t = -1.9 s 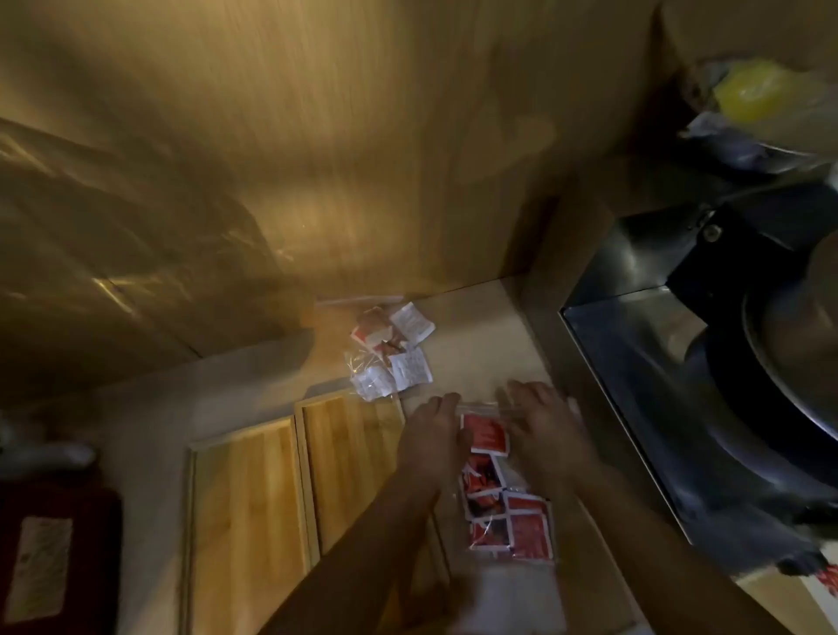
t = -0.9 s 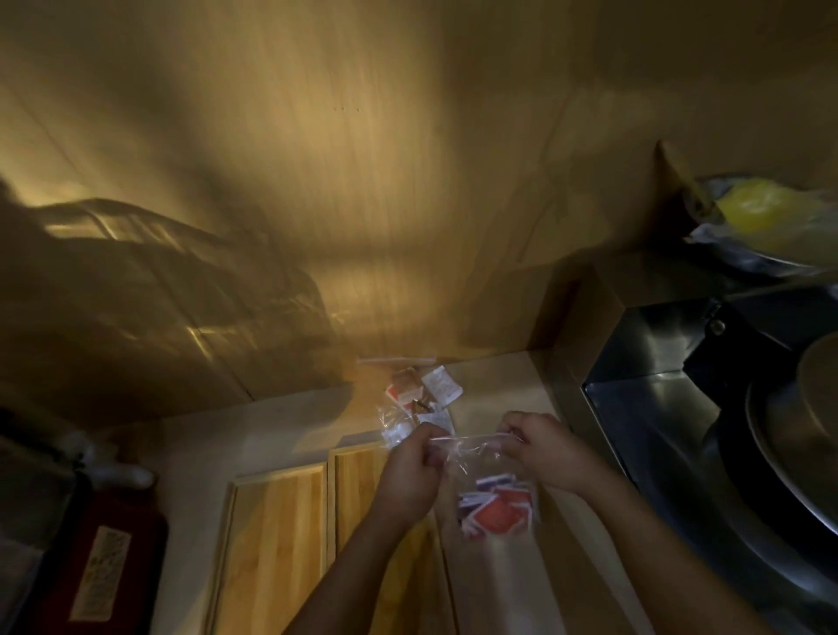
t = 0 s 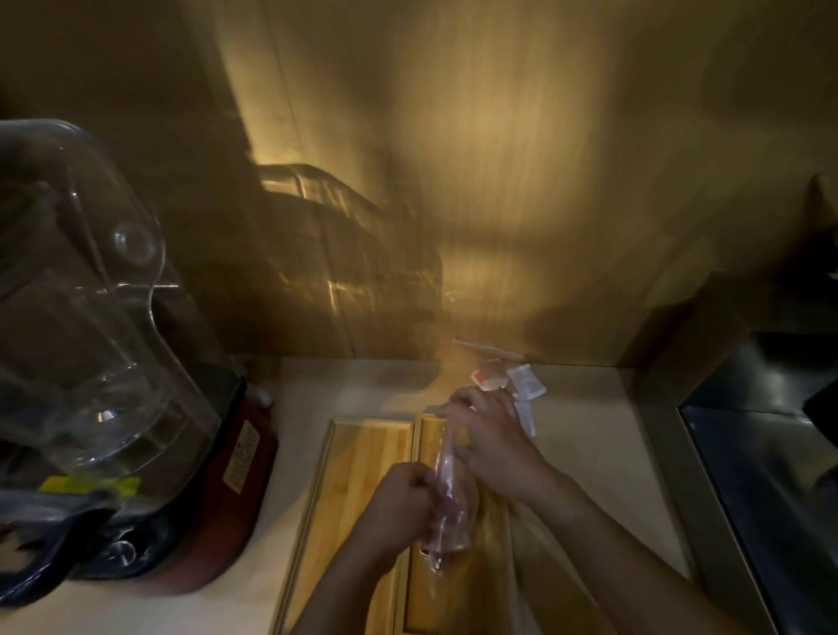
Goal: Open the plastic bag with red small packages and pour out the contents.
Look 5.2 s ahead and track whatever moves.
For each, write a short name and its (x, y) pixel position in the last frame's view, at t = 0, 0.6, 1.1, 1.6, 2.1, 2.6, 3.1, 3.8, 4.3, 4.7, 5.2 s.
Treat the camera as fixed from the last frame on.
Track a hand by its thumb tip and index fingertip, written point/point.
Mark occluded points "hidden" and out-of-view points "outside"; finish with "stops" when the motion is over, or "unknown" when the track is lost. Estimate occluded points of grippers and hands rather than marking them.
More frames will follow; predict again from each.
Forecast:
clear zip bag (for red packets): (449, 498) (447, 493) (442, 503) (427, 508) (427, 509) (427, 510) (419, 515) (427, 519) (422, 486) (427, 465) (436, 486)
bunch of red packets: (449, 521) (470, 533) (457, 537) (445, 541) (439, 543) (434, 544) (428, 546) (429, 527) (421, 498) (420, 483) (432, 530)
left hand: (438, 495)/(452, 502) (444, 458)/(441, 469) (444, 463)/(442, 483) (433, 486)/(425, 513) (423, 524)/(425, 542) (426, 516)/(421, 509) (433, 509)/(408, 526) (415, 486)/(409, 487) (380, 439)/(363, 474) (444, 456)/(417, 447) (427, 510)/(434, 494)
right hand: (453, 442)/(431, 410) (430, 477)/(430, 452) (429, 483)/(438, 492) (428, 511)/(430, 522) (427, 517)/(451, 537) (425, 506)/(425, 505) (415, 513)/(409, 543) (409, 487)/(424, 495) (459, 436)/(469, 462) (453, 418)/(466, 451) (458, 431)/(455, 426)

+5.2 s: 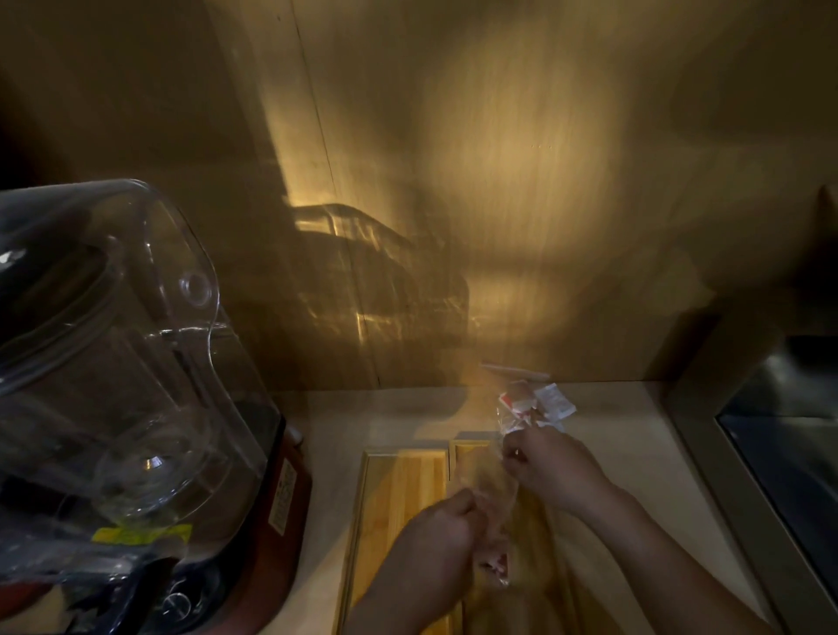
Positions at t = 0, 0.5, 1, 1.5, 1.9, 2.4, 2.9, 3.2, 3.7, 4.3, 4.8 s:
clear zip bag (for red packets): (492, 513) (513, 565) (506, 552) (490, 549) (494, 549) (504, 567) (498, 531) (494, 557) (497, 542) (497, 561) (501, 508)
bunch of red packets: (494, 560) (508, 591) (508, 596) (489, 591) (503, 605) (507, 619) (507, 578) (498, 551) (497, 537) (499, 546) (504, 506)
left hand: (493, 538)/(490, 522) (475, 521)/(453, 525) (451, 497)/(453, 503) (429, 499)/(433, 508) (414, 492)/(422, 495) (469, 544)/(468, 558) (458, 548)/(468, 554) (461, 564)/(468, 572) (473, 561)/(483, 567) (470, 572)/(477, 578) (448, 495)/(462, 507)
right hand: (506, 455)/(500, 450) (550, 497)/(580, 510) (525, 550)/(533, 554) (531, 624)/(547, 617) outside outside (558, 603)/(572, 615) (543, 604)/(560, 623) (537, 582)/(538, 593) (537, 591)/(542, 614) (539, 504)/(549, 521)

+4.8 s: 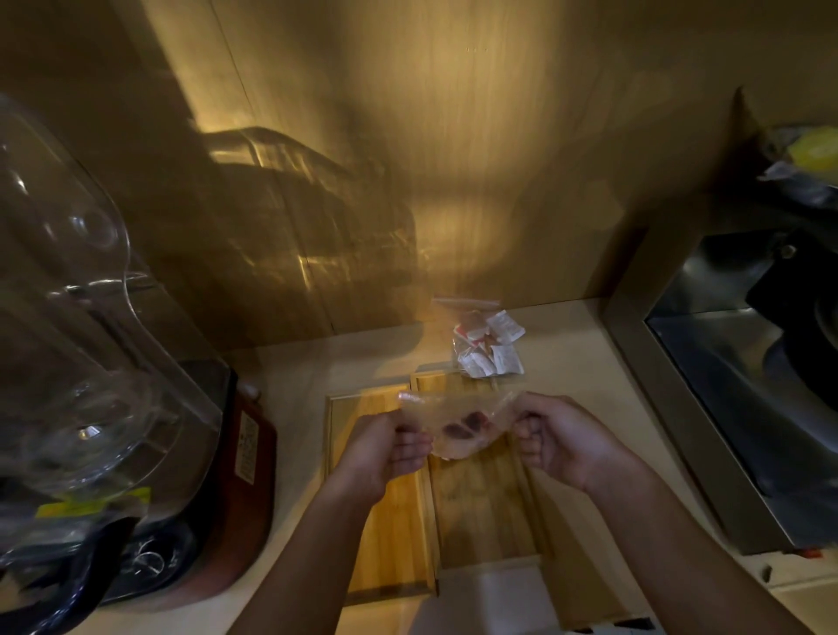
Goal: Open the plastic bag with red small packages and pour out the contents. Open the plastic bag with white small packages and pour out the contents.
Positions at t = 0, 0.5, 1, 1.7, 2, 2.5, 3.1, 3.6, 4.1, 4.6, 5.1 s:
clear zip bag (for red packets): (463, 422) (476, 402) (494, 401) (563, 456) (554, 475) (555, 488) stops
clear zip bag (for white packets): (479, 339) (479, 339) (479, 339) (479, 339) (479, 339) (479, 339) (486, 353) (518, 313) (557, 368) (571, 381) (576, 388)
bunch of red packets: (466, 427) (452, 487) (428, 442) stops
bunch of white packets: (488, 360) (488, 360) (488, 360) (488, 360) (488, 360) (488, 360) (491, 373) (526, 336) (555, 386) (572, 398) hidden
left hand: (414, 419)/(427, 428) (425, 410)/(424, 419) (455, 404)/(467, 418) (548, 441)/(558, 448) (560, 445)/(560, 456) (485, 342)/(480, 351) (476, 347)/(476, 338) (490, 281)/(487, 275) (546, 367)/(567, 364) (568, 378)/(581, 376) (593, 386)/(587, 389)
right hand: (498, 411)/(508, 424) (525, 383)/(552, 402) (557, 389)/(573, 406) (653, 477)/(652, 473) (641, 485)/(655, 494) (553, 343)/(552, 352) (484, 340)/(483, 343) (520, 309)/(522, 308) (565, 344)/(560, 346) (569, 362)/(566, 365) (576, 376)/(578, 388)

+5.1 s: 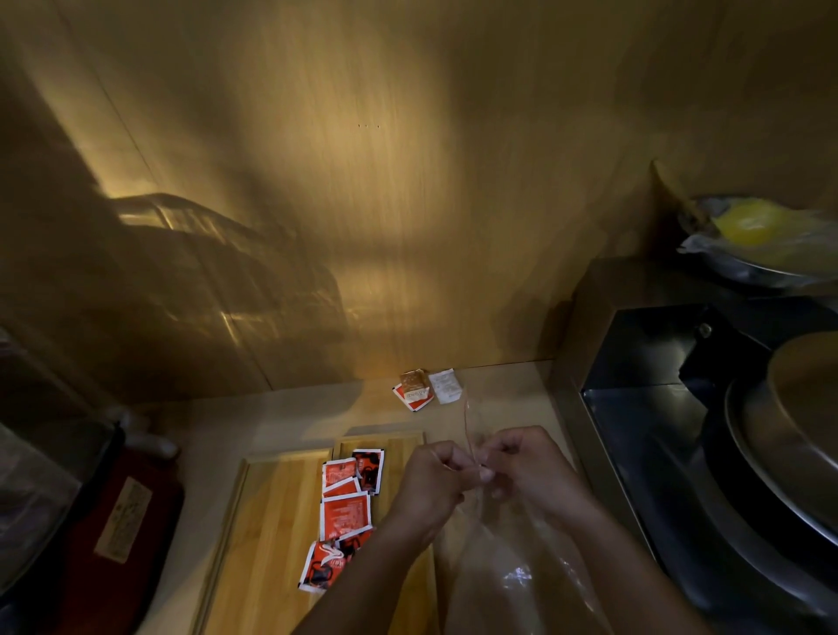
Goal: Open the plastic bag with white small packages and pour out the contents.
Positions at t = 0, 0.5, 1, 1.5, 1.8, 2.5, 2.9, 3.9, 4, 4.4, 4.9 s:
clear zip bag (for white packets): (479, 471) (476, 476) (473, 484) (467, 483) (464, 485) (467, 485) (467, 479) (462, 489) (460, 491) (469, 486) (481, 458)
bunch of white packets: hidden hidden hidden hidden hidden hidden hidden (458, 494) (455, 494) (468, 510) (470, 483)
left hand: (494, 471)/(480, 476) (470, 442)/(474, 469) (470, 458)/(473, 483) (468, 481)/(461, 497) (465, 491)/(462, 504) (460, 498)/(459, 508) (454, 480)/(463, 474) (430, 446)/(422, 459) (415, 443)/(411, 457) (499, 518)/(473, 471) (450, 458)/(448, 447)
right hand: (479, 458)/(478, 473) (476, 462)/(475, 475) (471, 490)/(485, 494) (477, 486)/(471, 495) (471, 499)/(479, 503) (478, 492)/(500, 499) (459, 475)/(466, 487) (485, 441)/(502, 466) (498, 438)/(514, 474) (497, 447)/(517, 477) (513, 409)/(516, 424)

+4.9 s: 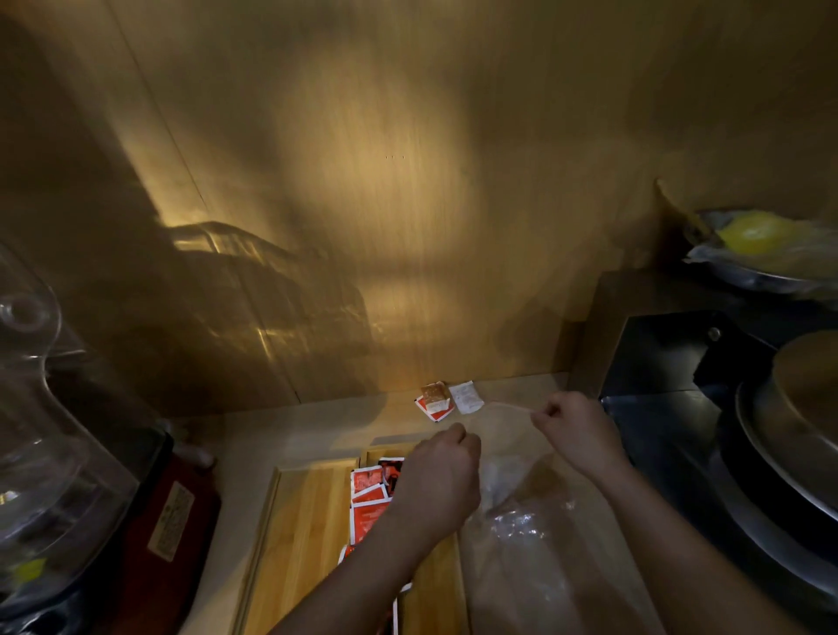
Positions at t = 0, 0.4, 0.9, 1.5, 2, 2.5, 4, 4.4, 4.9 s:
clear zip bag (for white packets): (504, 458) (482, 412) (445, 384) (335, 521) (333, 552) (355, 547) (344, 544) (344, 555) (329, 537)
bunch of white packets: (495, 482) (460, 467) (441, 447) (365, 554) (347, 583) (353, 568) (330, 510) (332, 514) (321, 499)
left hand: (476, 457)/(473, 448) (480, 374)/(469, 384) (419, 309)/(419, 316) (230, 450)/(235, 465) (239, 482)/(231, 470) (274, 610)/(254, 591) (211, 624)/(207, 615) (229, 612)/(232, 619) (175, 554)/(191, 570)
right hand: (533, 412)/(537, 426) (552, 360)/(524, 367) (476, 432)/(456, 415) (371, 559)/(377, 549) (319, 596)/(325, 583) (322, 600)/(323, 593) (309, 567)/(303, 586) (302, 587)/(293, 601) (287, 523)/(286, 540)

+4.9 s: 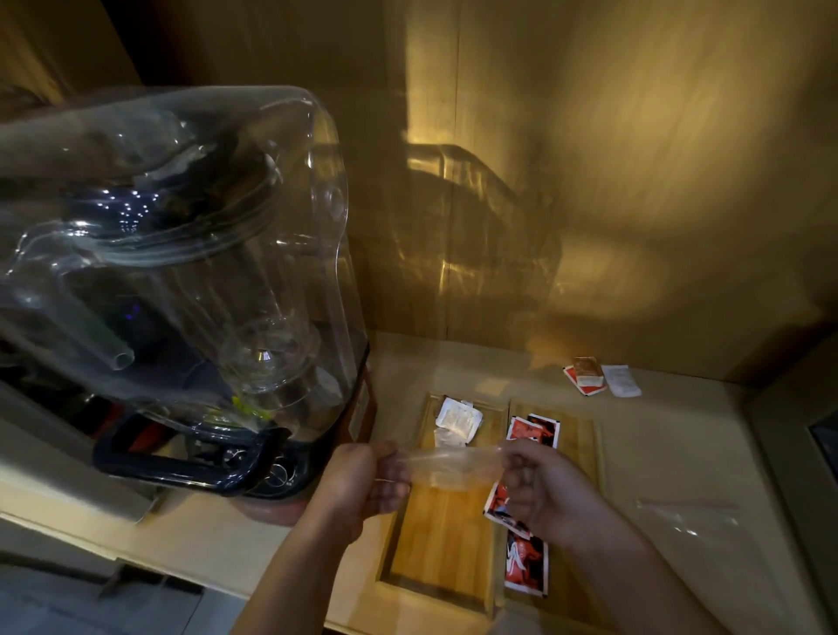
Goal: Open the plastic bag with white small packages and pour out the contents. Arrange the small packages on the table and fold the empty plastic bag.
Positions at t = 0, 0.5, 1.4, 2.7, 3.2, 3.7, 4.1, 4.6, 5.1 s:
clear zip bag (for white packets): (452, 466) (506, 429) (681, 604) (664, 529) stops
bunch of white packets: (454, 432) (438, 441) stops
single white and brown packet: (621, 381) (621, 381) (621, 381) (616, 378) (616, 378) (610, 377) (577, 401) (534, 457) (480, 492)
brown and red packet pair: (587, 376) (587, 376) (587, 376) (591, 371) (588, 374) (551, 357) (497, 403) (444, 463) (421, 506)
left hand: (394, 443)/(410, 461) (457, 414)/(471, 437) (648, 599)/(645, 611) (594, 372)/(560, 356) (591, 375)/(579, 374) (552, 362)/(549, 365) (500, 405)/(499, 405) (445, 463)/(443, 467) (424, 499)/(426, 511)
right hand: (493, 450)/(507, 466) (571, 429)/(594, 451) outside (614, 378)/(628, 373) (621, 382)/(620, 378) (621, 378)/(620, 384) (593, 407)/(588, 400) (537, 459)/(540, 448) (481, 490)/(482, 491)

